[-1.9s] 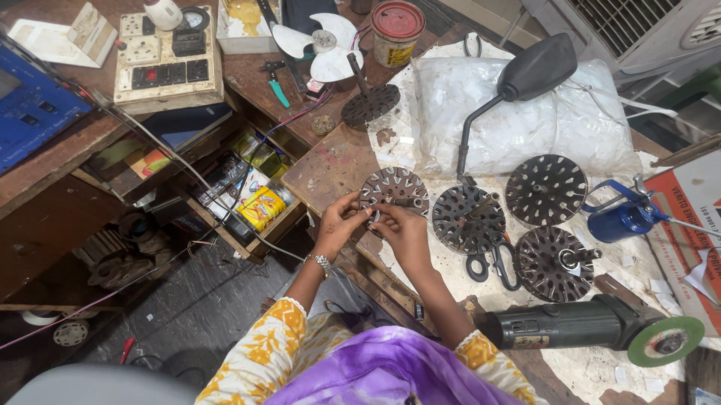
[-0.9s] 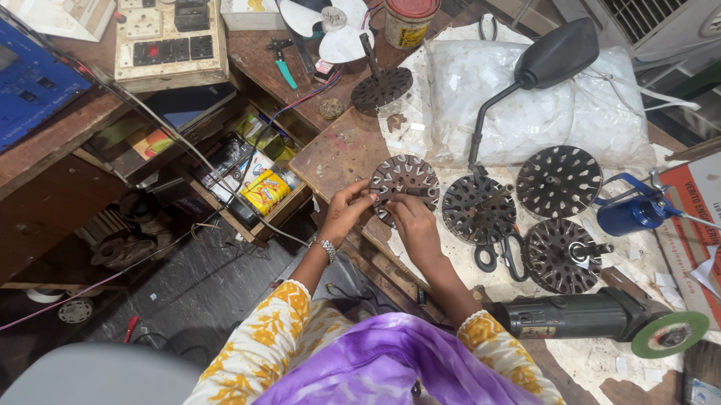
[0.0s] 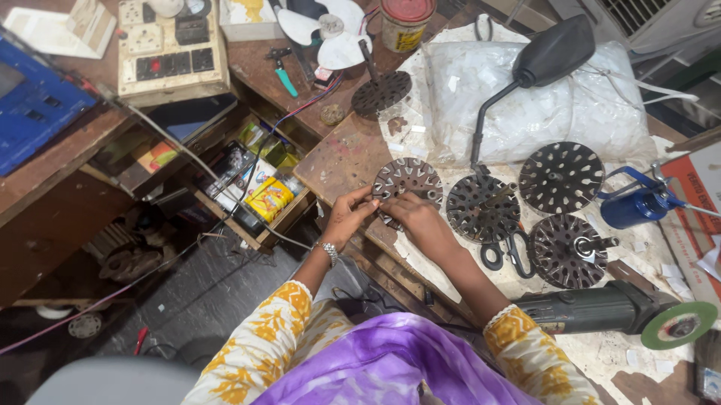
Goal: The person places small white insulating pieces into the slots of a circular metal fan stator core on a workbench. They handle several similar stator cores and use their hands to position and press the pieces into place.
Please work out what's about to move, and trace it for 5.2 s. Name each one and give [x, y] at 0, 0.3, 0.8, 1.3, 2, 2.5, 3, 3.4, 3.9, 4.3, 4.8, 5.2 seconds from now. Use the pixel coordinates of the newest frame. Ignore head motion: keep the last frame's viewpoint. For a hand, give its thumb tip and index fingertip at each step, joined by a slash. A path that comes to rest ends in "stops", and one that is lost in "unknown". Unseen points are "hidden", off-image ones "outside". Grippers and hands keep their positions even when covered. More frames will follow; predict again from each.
small white insulating piece: hidden hidden hidden hidden hidden hidden hidden [641, 206] [453, 224] [425, 208] [415, 194] [420, 192]
left hand: [378, 202]/[381, 184] [378, 204]/[380, 184] [378, 204]/[379, 184] [377, 203]/[378, 183] [370, 198]/[370, 186] [364, 194]/[362, 184] [367, 196]/[364, 186] [369, 200]/[367, 190] [385, 199]/[371, 176] [419, 205]/[418, 203] [409, 188]/[409, 187] [415, 189]/[416, 188]
right hand: [399, 218]/[383, 205] [396, 221]/[386, 211] [396, 219]/[385, 203] [394, 209]/[389, 201] [470, 247]/[465, 239] [619, 233]/[611, 212] [574, 222]/[576, 209] [635, 213]/[645, 199] [450, 232]/[454, 213] [423, 216]/[427, 194] [414, 206]/[418, 176] [419, 204]/[427, 179]

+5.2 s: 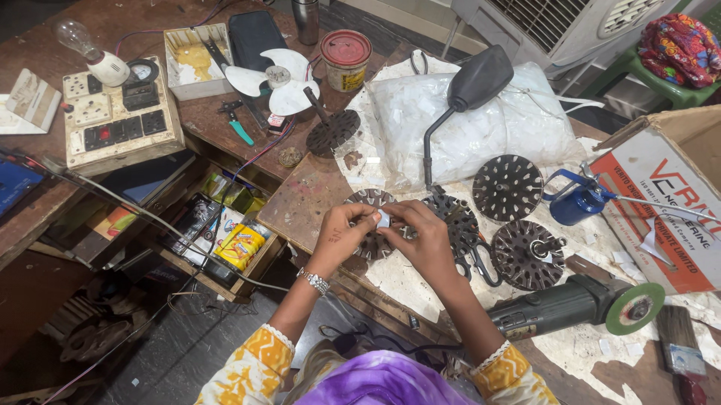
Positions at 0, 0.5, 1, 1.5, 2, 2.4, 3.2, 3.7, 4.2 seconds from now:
small white insulating piece: [382, 219] [386, 223] [387, 226] [384, 232] [379, 229] [380, 233] [377, 249] [373, 260] [371, 246]
left hand: [377, 217]/[378, 216] [379, 220]/[384, 222] [381, 225]/[380, 224] [379, 234]/[378, 232] [372, 233]/[374, 232] [373, 231]/[374, 229] [370, 247]/[370, 244] [367, 255]/[364, 252] [363, 238]/[360, 238]
right hand: [382, 232]/[385, 207] [384, 232]/[390, 214] [387, 233]/[390, 220] [383, 237]/[385, 226] [377, 242]/[381, 215] [376, 240]/[380, 225] [374, 256]/[377, 247] [378, 262]/[378, 259] [374, 243]/[377, 244]

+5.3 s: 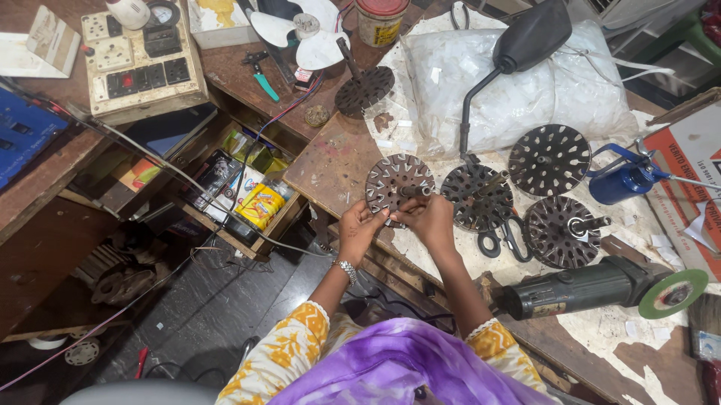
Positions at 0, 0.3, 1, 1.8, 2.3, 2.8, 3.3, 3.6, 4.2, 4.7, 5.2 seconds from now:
small white insulating piece: hidden hidden hidden hidden hidden [481, 214] [418, 224] [415, 222] [415, 223] [414, 215] [424, 205]
left hand: [386, 210]/[385, 204] [386, 210]/[386, 204] [384, 210]/[383, 202] [369, 211]/[368, 207] [370, 208]/[369, 206] [373, 207]/[373, 202] [379, 208]/[378, 202] [380, 207]/[379, 202] [381, 206]/[381, 200] [384, 204]/[382, 196] [384, 197]/[383, 195]
right hand: [395, 216]/[402, 212] [394, 220]/[404, 215] [396, 212]/[399, 211] [618, 218]/[629, 213] [651, 195]/[659, 191] [485, 216]/[486, 203] [422, 227]/[417, 213] [410, 238]/[415, 215] [415, 224]/[415, 214] [413, 216]/[415, 208] [413, 216]/[409, 200]

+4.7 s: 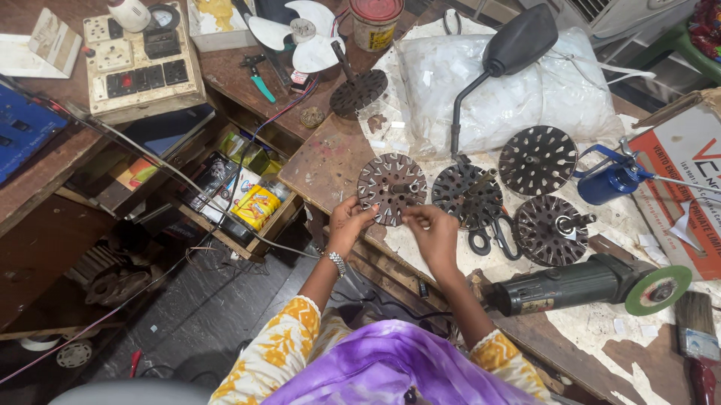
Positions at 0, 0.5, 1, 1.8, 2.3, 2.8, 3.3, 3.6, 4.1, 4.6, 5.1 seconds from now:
brown slotted stator core with white inserts: [392, 189] [395, 188] [398, 186] [393, 191] [391, 192] [391, 195] [403, 207] [404, 206] [402, 207] [401, 205] [395, 206]
small white insulating piece: [407, 217] [416, 206] [428, 192] [429, 184] [389, 166] [389, 169] [394, 173] [388, 180] [382, 183] hidden hidden
left hand: [377, 206]/[376, 198] [378, 199]/[376, 197] [390, 198]/[373, 178] [363, 171]/[366, 168] [370, 171]/[368, 167] [370, 172]/[369, 165] [388, 180]/[387, 178] [375, 180]/[386, 180] [378, 184]/[385, 175] [376, 183]/[384, 174] [377, 191]/[376, 177]
right hand: [406, 217]/[408, 209] [405, 217]/[401, 202] [432, 195]/[431, 185] [432, 182]/[433, 175] [397, 169]/[397, 161] [394, 166]/[393, 165] [404, 179]/[405, 175] [392, 184]/[392, 179] [384, 189]/[390, 184] [389, 186]/[393, 180] [427, 180]/[431, 182]

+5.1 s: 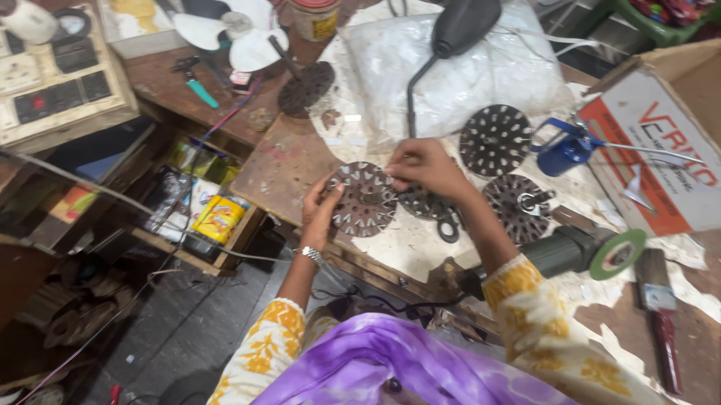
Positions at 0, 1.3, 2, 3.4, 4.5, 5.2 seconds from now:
small white insulating piece: hidden [598, 165] [418, 178] hidden [422, 201] [381, 176]
left hand: [341, 186]/[338, 172] [327, 186]/[326, 183] [338, 180]/[339, 177] [337, 185]/[333, 176] [337, 183]/[335, 178] [328, 183]/[327, 173]
right hand: [389, 170]/[393, 171] [600, 163]/[610, 155] [415, 193]/[417, 167] [399, 225]/[384, 211] [420, 213]/[420, 190] [387, 175]/[386, 168]

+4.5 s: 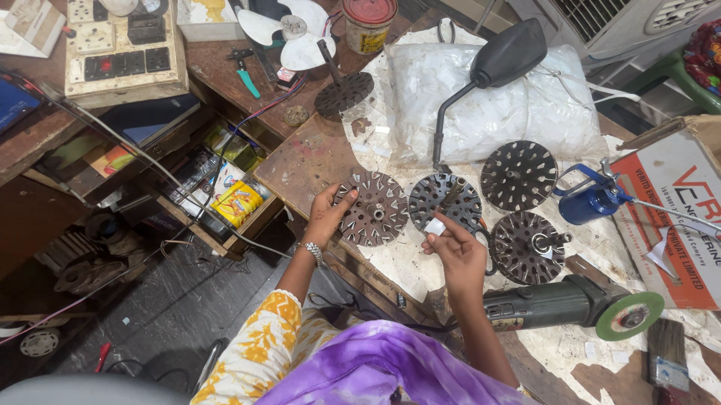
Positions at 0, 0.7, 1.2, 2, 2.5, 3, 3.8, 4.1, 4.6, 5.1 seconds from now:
small white insulating piece: [435, 226] [399, 194] [361, 173] [370, 180] [371, 181] [363, 177] [370, 183] [365, 184] stops
left hand: [356, 193]/[355, 188] [347, 192]/[348, 182] [353, 189]/[357, 182] [356, 181]/[365, 178] [359, 188]/[357, 172] [356, 178]/[365, 175] [364, 191]/[364, 178] [348, 176]/[357, 179] [356, 188]/[359, 181] [359, 193]/[359, 176]
right hand: [431, 238]/[436, 216] [405, 194]/[406, 187] [363, 173]/[363, 159] [372, 183]/[368, 168] [366, 191]/[370, 176] [363, 179]/[367, 175] [375, 188]/[376, 183] [364, 194]/[367, 188] stops

